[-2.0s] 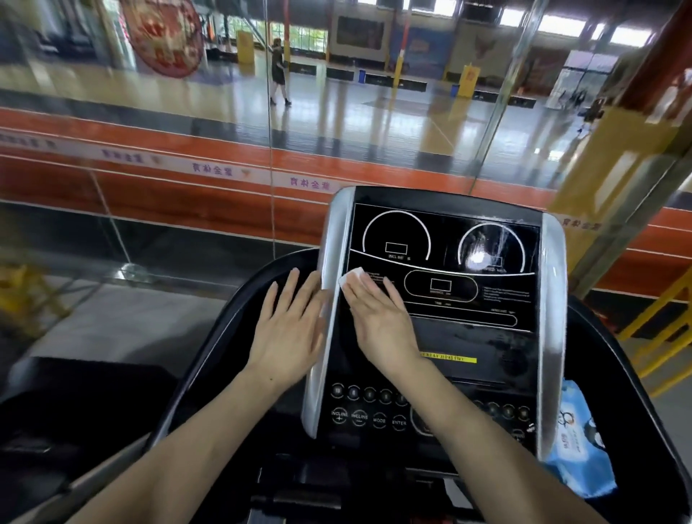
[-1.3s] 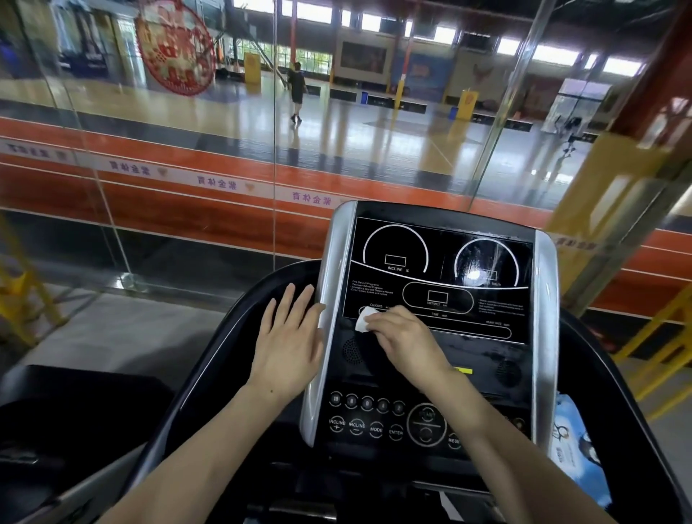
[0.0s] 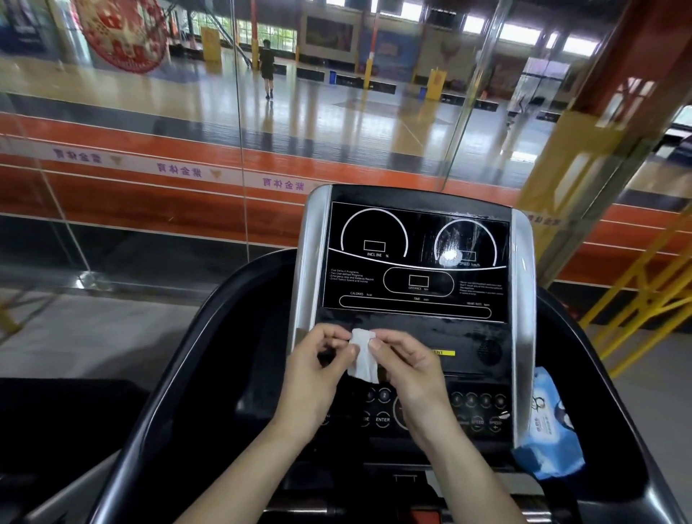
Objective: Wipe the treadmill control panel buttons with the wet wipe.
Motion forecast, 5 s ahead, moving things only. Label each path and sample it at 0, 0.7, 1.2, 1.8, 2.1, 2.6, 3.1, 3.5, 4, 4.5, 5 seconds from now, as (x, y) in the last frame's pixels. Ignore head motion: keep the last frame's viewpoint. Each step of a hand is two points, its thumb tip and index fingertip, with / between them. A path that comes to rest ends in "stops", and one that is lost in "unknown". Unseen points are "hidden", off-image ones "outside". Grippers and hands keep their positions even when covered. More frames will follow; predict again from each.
white wet wipe: (363, 355) (363, 354) (369, 354) (383, 389) (375, 378) (410, 392) (487, 427) (512, 425) (503, 392) (502, 391) (483, 384)
left hand: (355, 348)/(354, 339) (333, 334)/(340, 342) (342, 340)/(343, 332) (371, 372)/(378, 347) (363, 357)/(364, 343) (400, 383)/(406, 367) (473, 411)/(482, 412) (464, 408)/(462, 398) (447, 412)/(438, 367) (444, 415)/(439, 370) (422, 408)/(419, 366)
right hand: (370, 342)/(368, 335) (395, 341)/(389, 344) (401, 337)/(393, 348) (389, 349)/(394, 350) (381, 377)/(379, 359) (421, 382)/(415, 375) (489, 416)/(478, 403) (519, 423)/(511, 412) (487, 430)/(500, 397) (483, 427)/(498, 393) (463, 421)/(478, 387)

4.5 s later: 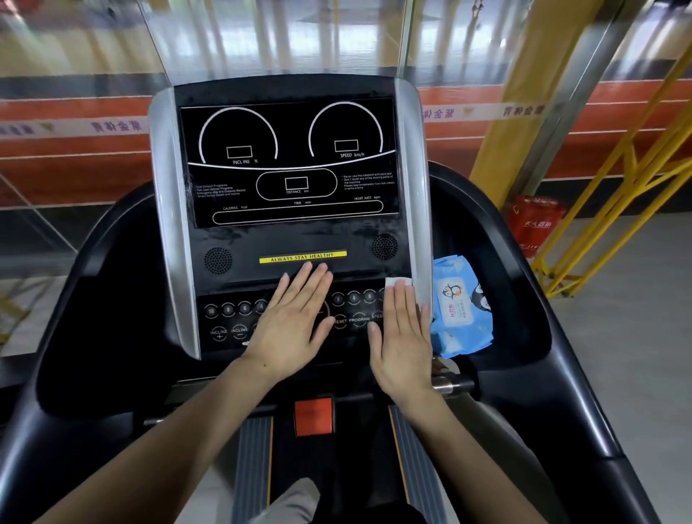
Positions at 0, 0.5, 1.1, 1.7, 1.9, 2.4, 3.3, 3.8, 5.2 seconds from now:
white wet wipe: (398, 284) (376, 280) (346, 283) (363, 284) (398, 282) (386, 287) (402, 307) (400, 313) (388, 287)
left hand: (330, 314)/(325, 272) (309, 312)/(304, 272) (296, 316)/(302, 273) (283, 318)/(290, 272) (282, 319)/(288, 272) (281, 320)/(288, 273) (290, 322)/(289, 274) (294, 323)/(290, 274) (288, 324)/(289, 275)
right hand: (377, 320)/(395, 287) (354, 318)/(374, 283) (329, 324)/(345, 287) (348, 322)/(363, 287) (373, 314)/(397, 285) (362, 319)/(383, 290) (382, 339)/(403, 309) (368, 346)/(394, 315) (363, 319)/(384, 289)

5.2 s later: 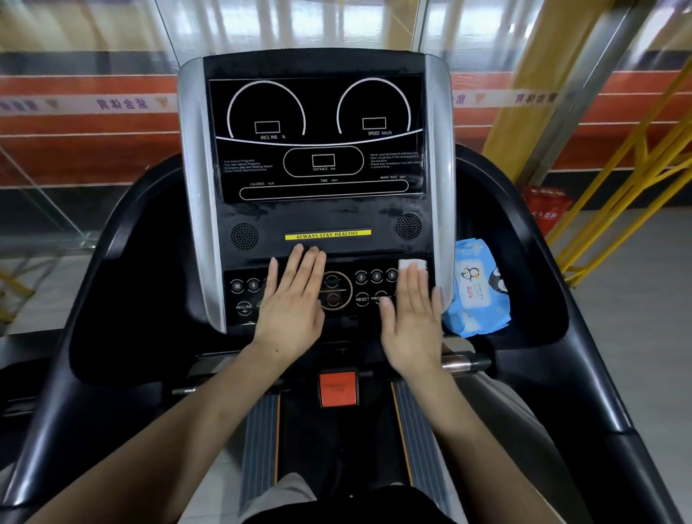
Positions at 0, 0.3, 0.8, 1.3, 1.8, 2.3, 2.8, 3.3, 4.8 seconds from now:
white wet wipe: (412, 266) (419, 261) (343, 265) (339, 271) (349, 279) (334, 287) (282, 294) (245, 305) (230, 312)
left hand: (313, 300)/(316, 251) (307, 297)/(309, 251) (235, 299)/(228, 252) (221, 311)/(218, 261) (216, 317)/(213, 268) (212, 323)/(206, 274) (203, 327)/(200, 276) (198, 327)/(198, 276) (185, 328)/(188, 277)
right hand: (387, 296)/(407, 269) (396, 293)/(413, 265) (325, 304)/(344, 271) (318, 307)/(339, 278) (327, 310)/(352, 284) (306, 318)/(335, 290) (256, 333)/(281, 297) (231, 349)/(246, 308) (238, 356)/(235, 317)

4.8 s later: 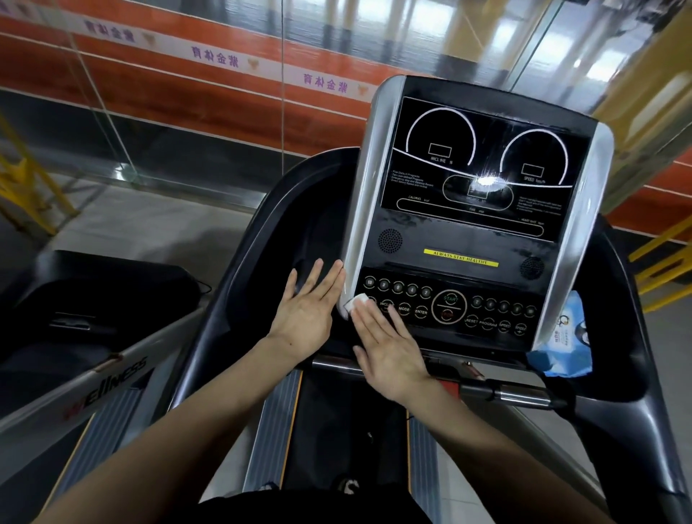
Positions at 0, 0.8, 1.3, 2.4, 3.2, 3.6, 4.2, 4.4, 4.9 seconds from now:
white wet wipe: (357, 303) (376, 269) (389, 272) (530, 297) (467, 295) (369, 270) (443, 299) (503, 302) (532, 317)
left hand: (324, 309)/(339, 265) (336, 303)/(347, 261) (331, 302)/(344, 255) (468, 323)/(484, 280) (401, 327)/(407, 284) (326, 319)/(332, 274) (402, 322)/(412, 276) (449, 329)/(460, 284) (456, 339)/(474, 297)
right hand: (359, 343)/(360, 308) (366, 308)/(375, 271) (374, 307)/(386, 274) (514, 333)/(529, 301) (442, 326)/(460, 298) (358, 308)/(366, 274) (442, 338)/(446, 302) (493, 341)/(503, 306) (499, 342)/(525, 319)

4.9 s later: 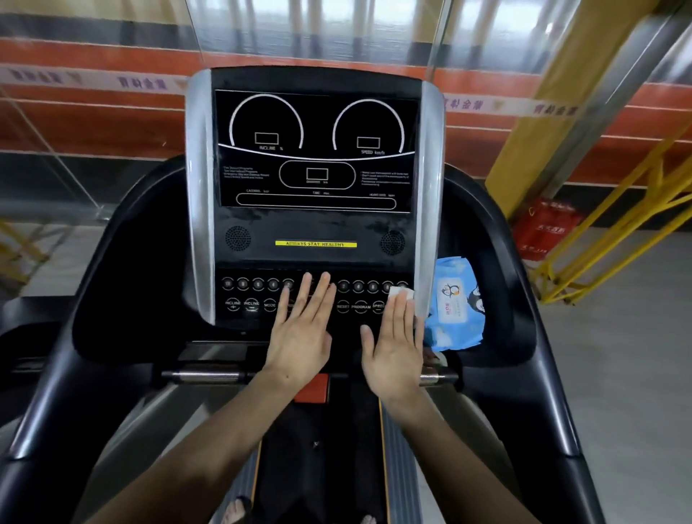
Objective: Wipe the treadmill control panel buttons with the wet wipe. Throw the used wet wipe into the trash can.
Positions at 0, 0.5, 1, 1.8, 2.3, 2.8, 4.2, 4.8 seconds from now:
white wet wipe: (401, 294) (258, 284) (248, 301) (395, 312) (317, 312) (246, 310) (192, 311) outside
left hand: (319, 329)/(327, 282) (197, 334)/(195, 285) (211, 334)/(212, 286) (305, 342)/(309, 297) (243, 347)/(244, 300) (194, 362)/(192, 314) (130, 357)/(122, 311) outside
right hand: (369, 325)/(397, 297) (239, 323)/(256, 288) (261, 341)/(252, 306) (390, 352)/(395, 316) (335, 351)/(318, 316) (271, 344)/(244, 310) (201, 316)/(196, 304) outside

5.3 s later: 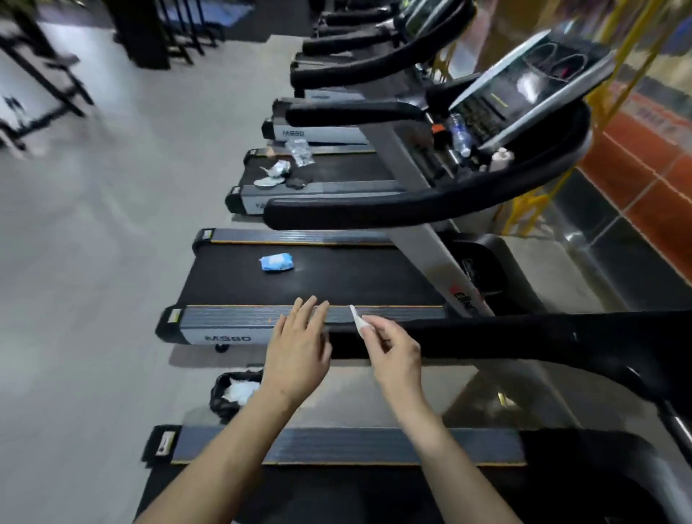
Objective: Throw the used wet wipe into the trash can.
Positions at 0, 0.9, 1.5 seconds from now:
white wet wipe: (358, 320) (186, 351) (231, 386)
left hand: (325, 338)/(322, 304) (152, 370)/(159, 350) (206, 398)/(209, 384)
right hand: (367, 330)/(362, 320) (188, 350)/(189, 348) (230, 386)/(229, 386)

